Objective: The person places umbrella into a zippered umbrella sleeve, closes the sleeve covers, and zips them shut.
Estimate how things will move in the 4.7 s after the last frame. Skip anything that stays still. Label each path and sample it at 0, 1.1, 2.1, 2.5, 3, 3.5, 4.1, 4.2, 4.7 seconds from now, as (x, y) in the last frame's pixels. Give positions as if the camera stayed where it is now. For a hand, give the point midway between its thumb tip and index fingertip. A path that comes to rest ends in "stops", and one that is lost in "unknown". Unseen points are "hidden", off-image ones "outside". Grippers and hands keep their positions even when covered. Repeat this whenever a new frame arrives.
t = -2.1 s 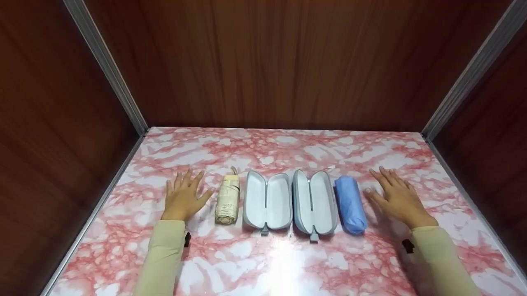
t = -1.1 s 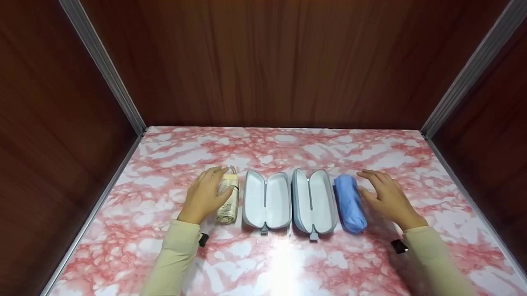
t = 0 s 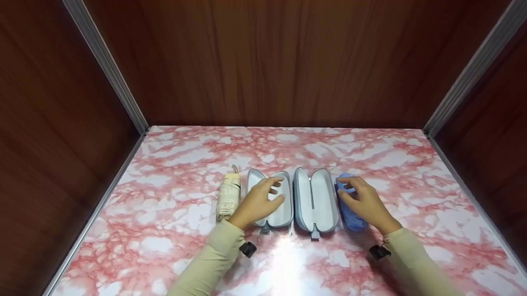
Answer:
left hand: (288, 184) (309, 188) (315, 187) stops
right hand: (341, 183) (335, 186) (339, 190) (338, 191) (338, 189) (346, 181) (355, 182) stops

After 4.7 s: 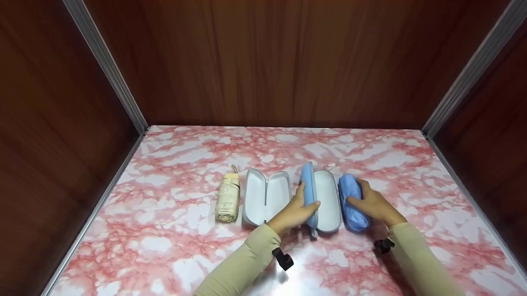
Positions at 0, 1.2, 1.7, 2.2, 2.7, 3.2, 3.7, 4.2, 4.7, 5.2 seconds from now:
folded blue umbrella: (353, 202) (337, 198) (330, 199) (330, 201) (329, 201) (330, 201) (331, 201) (331, 201) (335, 206) (335, 206)
left hand: (314, 188) (315, 189) (316, 189) (317, 188) (318, 189) (317, 190) (319, 190) (319, 190) (323, 190) (332, 193)
right hand: (355, 184) (339, 179) (331, 180) (331, 183) (332, 185) (339, 177) (339, 174) (338, 180) stops

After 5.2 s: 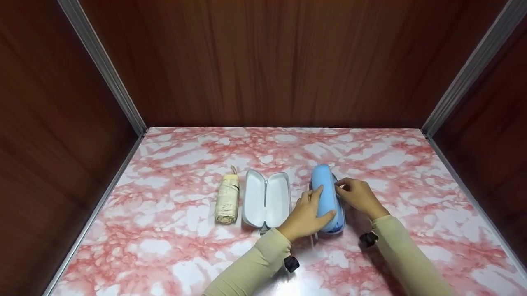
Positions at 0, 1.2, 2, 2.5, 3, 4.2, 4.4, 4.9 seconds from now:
left hand: (332, 194) (343, 202) (343, 202) (339, 198) (331, 184) (318, 177) (316, 177) (315, 171)

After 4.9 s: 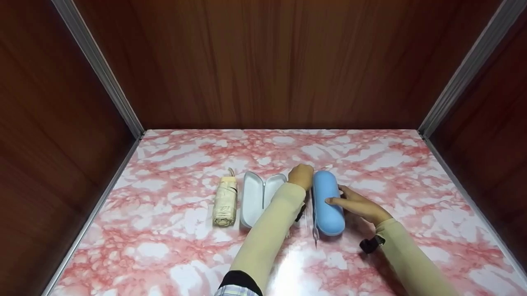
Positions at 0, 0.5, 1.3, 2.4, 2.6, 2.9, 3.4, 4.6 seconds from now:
left hand: (313, 173) (312, 169) (314, 164) (321, 164) (323, 165) (320, 168) (321, 177) (329, 188)

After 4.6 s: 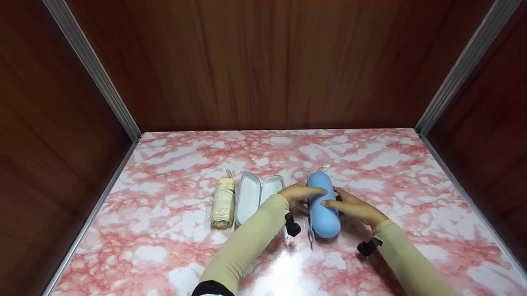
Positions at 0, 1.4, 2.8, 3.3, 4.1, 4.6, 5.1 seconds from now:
right hand: (329, 191) (324, 167) (325, 165) (329, 168) (333, 176) (333, 178) (336, 184)

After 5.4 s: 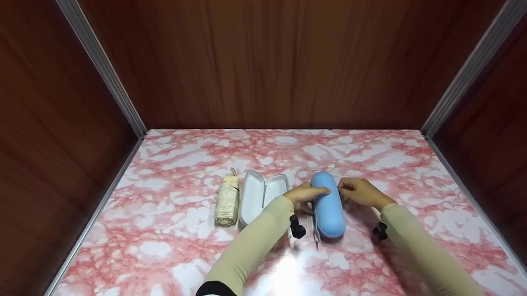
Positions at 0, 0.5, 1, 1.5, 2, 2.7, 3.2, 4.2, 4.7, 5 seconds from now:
right hand: (342, 189) (342, 191) (344, 198) (346, 205) (346, 203) (347, 205) (349, 213) (353, 229) stops

